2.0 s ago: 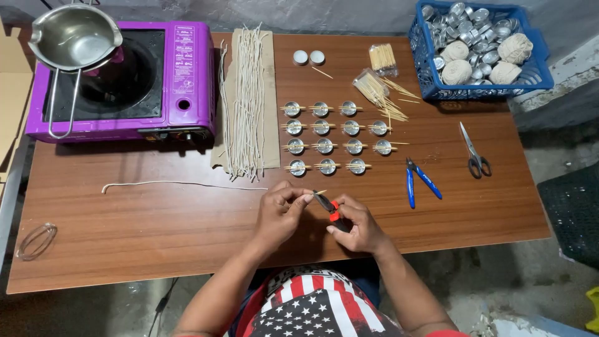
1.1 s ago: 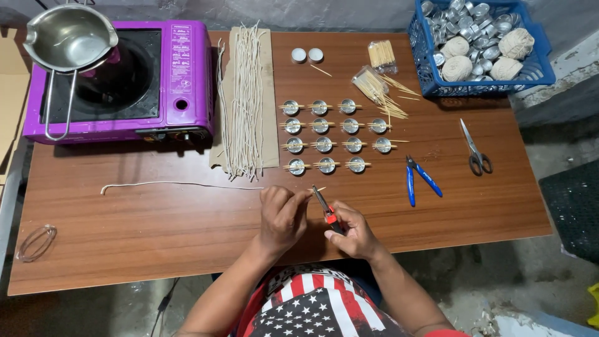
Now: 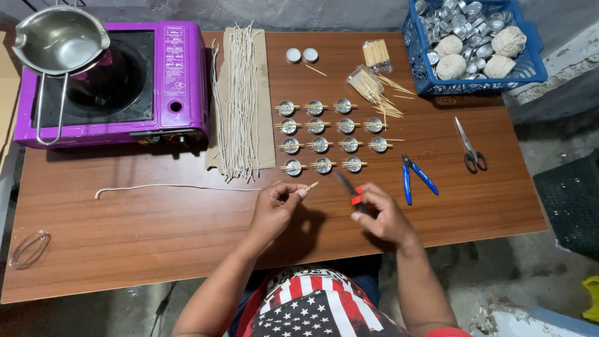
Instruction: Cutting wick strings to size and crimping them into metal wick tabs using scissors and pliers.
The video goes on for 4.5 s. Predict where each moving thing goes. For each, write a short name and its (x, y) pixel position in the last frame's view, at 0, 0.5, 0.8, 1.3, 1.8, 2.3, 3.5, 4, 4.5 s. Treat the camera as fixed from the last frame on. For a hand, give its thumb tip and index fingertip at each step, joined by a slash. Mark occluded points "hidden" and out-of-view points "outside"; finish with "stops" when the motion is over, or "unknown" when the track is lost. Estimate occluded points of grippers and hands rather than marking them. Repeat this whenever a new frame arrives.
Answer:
red and black needle-nose pliers: (357, 196) (448, 152) stops
bound toothpick wick holder: (309, 187) (304, 185) (305, 186) (316, 197) (315, 197) (308, 195) (307, 190) (306, 196) (307, 201)
short white wick piece: hidden hidden hidden hidden hidden hidden (292, 188) (300, 194) (299, 201)
left hand: (306, 192)/(308, 187) (304, 192)/(303, 183) (302, 194)/(301, 185) (311, 202)/(313, 195) (311, 199)/(312, 192) (300, 194)/(301, 191) (289, 189)/(284, 179) (295, 195)/(294, 188) (297, 201)/(292, 196)
right hand: (352, 216)/(363, 211) (435, 164)/(451, 163) (435, 165)/(449, 165) (323, 201)/(320, 192) (322, 195)/(321, 198) (314, 194)/(311, 191) (317, 197)/(314, 194) (316, 200)/(313, 199) (315, 204)/(313, 203)

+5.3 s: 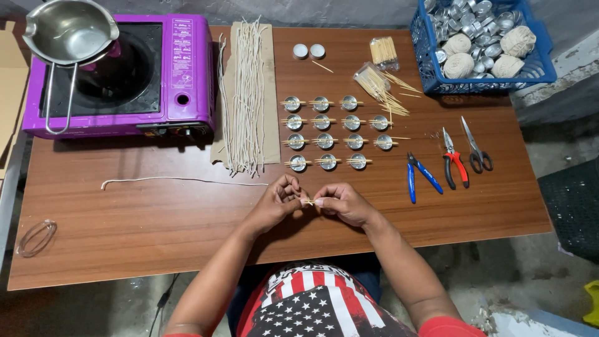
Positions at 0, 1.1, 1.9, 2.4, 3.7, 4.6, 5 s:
left hand: (307, 202)/(299, 188) (302, 200)/(302, 197) stops
right hand: (316, 203)/(313, 202) (317, 197)/(317, 194) (316, 199)/(314, 198) (316, 197)/(313, 193) (323, 193)/(320, 190) (320, 198)/(317, 191) (318, 197)/(317, 193)

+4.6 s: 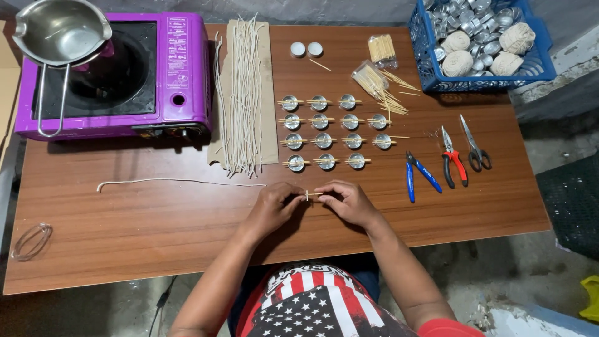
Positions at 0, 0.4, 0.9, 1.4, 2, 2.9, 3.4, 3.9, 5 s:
aluminium tealight cup: hidden hidden hidden hidden hidden (465, 37) (412, 74) (380, 89) (386, 90)
left hand: (305, 198)/(305, 196) (302, 199)/(304, 195) (301, 199)/(305, 196) (302, 196)/(304, 189) stops
right hand: (319, 198)/(315, 192) (317, 197)/(316, 194) (317, 194)/(316, 191) (393, 129)/(389, 125) (438, 63)/(432, 60) (461, 40)/(466, 25) (405, 87)/(410, 69) (376, 93)/(374, 85) (383, 95)/(379, 87)

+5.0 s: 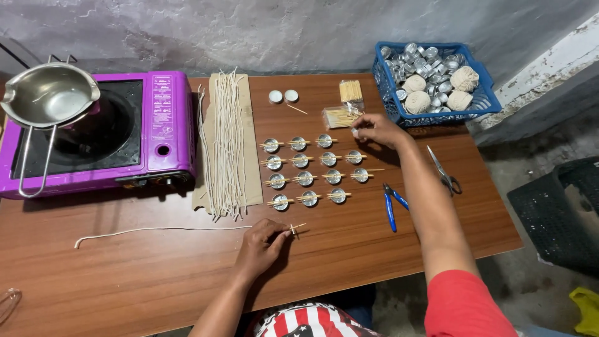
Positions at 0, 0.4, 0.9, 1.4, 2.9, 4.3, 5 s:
bound toothpick wick holder: (294, 228) (294, 228) (294, 227) (294, 227) (290, 227) (352, 140) (350, 139)
aluminium tealight cup: (357, 132) (344, 126) (357, 130) (352, 135) (351, 140) stops
right hand: (356, 135)/(351, 128) (344, 134)/(343, 120) (351, 138)/(354, 128) (347, 142)/(347, 129) (303, 225)/(303, 222) (361, 142)/(359, 133) (347, 141)/(348, 129)

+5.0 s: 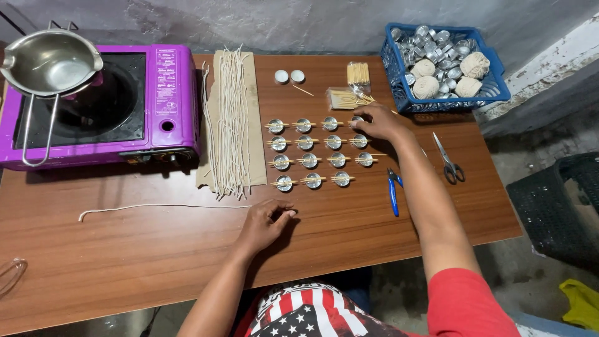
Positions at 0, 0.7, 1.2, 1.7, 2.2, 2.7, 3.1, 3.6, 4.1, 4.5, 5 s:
black-handled scissors: (447, 162) (447, 162) (448, 158) (447, 166) (467, 160) (311, 231) (277, 239) (266, 233) stops
long white wick string: (164, 204) (164, 204) (166, 202) (166, 206) (168, 217) (175, 223) stops
left hand: (293, 213)/(293, 206) (253, 212)/(259, 203) (242, 209)/(239, 206) (239, 210)/(236, 209) (246, 215)/(242, 213) (251, 207)/(251, 204) (253, 212)/(250, 209) (252, 215)/(251, 212) stops
right hand: (353, 125)/(354, 112) (375, 125)/(373, 115) (445, 170)/(441, 161) (459, 178)/(458, 162) (460, 171)/(473, 160) (316, 254)/(309, 233) (280, 255)/(274, 248) (267, 251)/(263, 240) stops

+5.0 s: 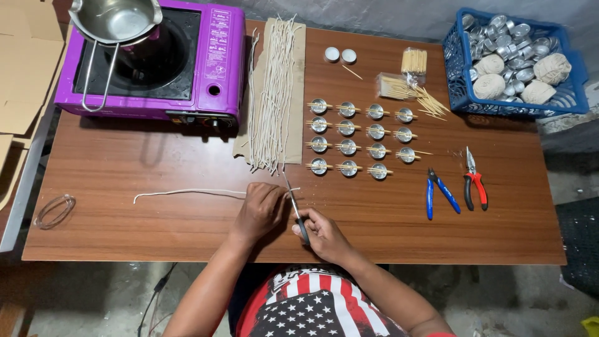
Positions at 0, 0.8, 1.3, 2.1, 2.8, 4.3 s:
black-handled scissors: (297, 213) (299, 215) (366, 203) (505, 164) stops
long white wick string: (213, 191) (209, 191) (192, 189) stops
left hand: (286, 193)/(286, 192) (285, 193)/(285, 192) (282, 188)/(283, 183) (298, 193)/(296, 194) (299, 192)/(297, 191) (295, 189)/(293, 189)
right hand: (295, 229)/(292, 217) (297, 232)/(294, 221) (366, 219)/(364, 195) (501, 178)/(504, 170) (455, 128)/(454, 123) (428, 95)/(426, 94)

